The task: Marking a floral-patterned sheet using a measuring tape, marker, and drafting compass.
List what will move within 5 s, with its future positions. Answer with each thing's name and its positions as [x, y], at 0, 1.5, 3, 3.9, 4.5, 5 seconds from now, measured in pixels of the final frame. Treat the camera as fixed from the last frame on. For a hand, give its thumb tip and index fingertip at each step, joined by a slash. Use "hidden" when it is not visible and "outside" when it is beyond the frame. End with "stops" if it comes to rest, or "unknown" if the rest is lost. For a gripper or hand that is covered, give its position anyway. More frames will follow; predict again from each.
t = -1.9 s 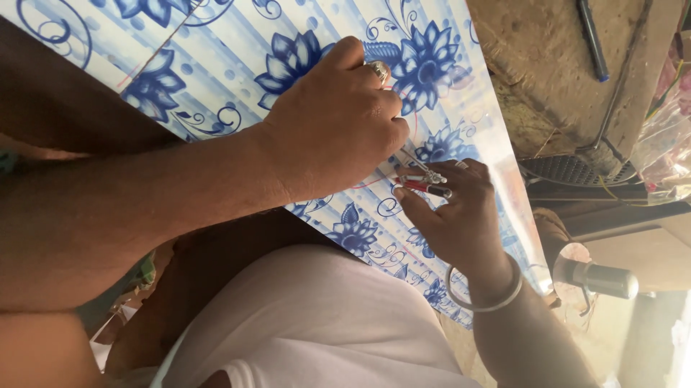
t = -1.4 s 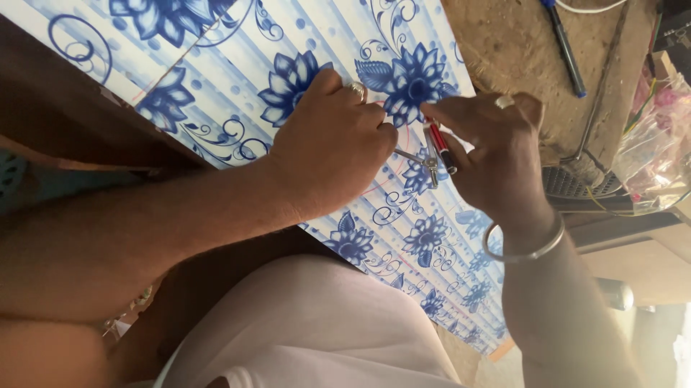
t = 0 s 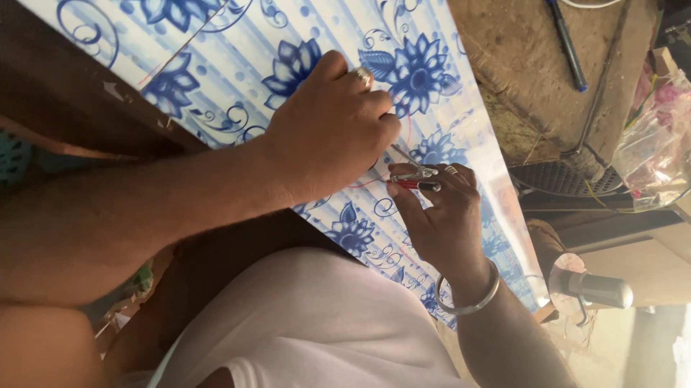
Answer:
metal drafting compass with red pen: [416, 179] [431, 160] [394, 187] [430, 131] [432, 127] [395, 133]
left hand: [372, 134]/[365, 131] [379, 140]/[371, 134] [371, 146]/[352, 139] [371, 142]/[372, 136] [374, 139]/[368, 143] [372, 146]/[366, 146]
right hand: [392, 186]/[395, 175] [431, 156]/[420, 136] [340, 202]/[351, 191] [414, 87]/[402, 74] [415, 90]/[398, 67] [365, 104]/[343, 88]

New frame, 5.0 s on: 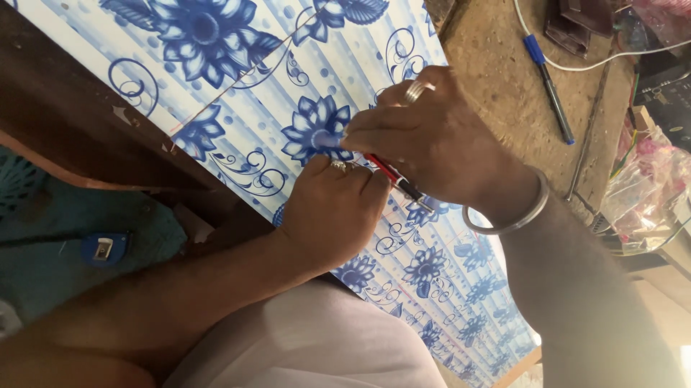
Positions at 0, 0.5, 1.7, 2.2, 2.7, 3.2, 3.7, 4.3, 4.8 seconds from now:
metal drafting compass with red pen: [397, 181] [418, 174] [376, 207] [370, 217] [380, 182] [384, 184] [380, 212] [385, 191] [401, 171]
left hand: [377, 191]/[371, 192] [378, 196]/[370, 201] [353, 226]/[340, 217] [360, 235]/[335, 224] [344, 190]/[331, 163] [353, 178]/[344, 167] [352, 228]/[343, 212] [346, 208]/[338, 190] [379, 164]/[379, 140]
right hand: [371, 156]/[353, 143] [426, 159]/[421, 140] [405, 188]/[399, 181] [391, 208]/[384, 200] [402, 191]/[405, 176] [401, 201]/[415, 188] [401, 211]/[403, 198] [403, 197]/[407, 182] [409, 192]/[427, 183]

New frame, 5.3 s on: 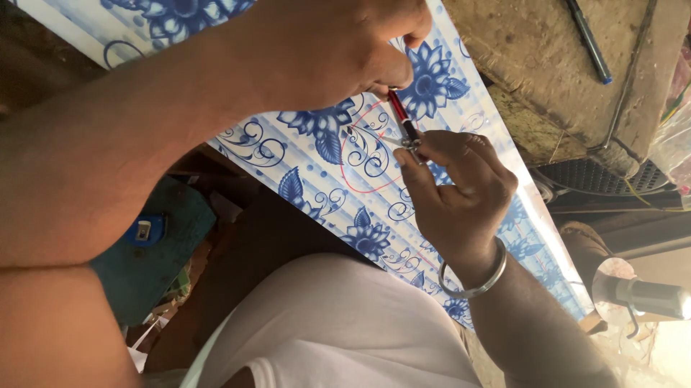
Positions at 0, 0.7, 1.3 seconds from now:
metal drafting compass with red pen: [404, 123] [378, 157] [381, 150]
left hand: [397, 90]/[395, 78] [342, 165]/[341, 140] [341, 169]/[336, 140]
right hand: [400, 150]/[424, 146] [398, 170]/[407, 153] [400, 162]/[407, 143]

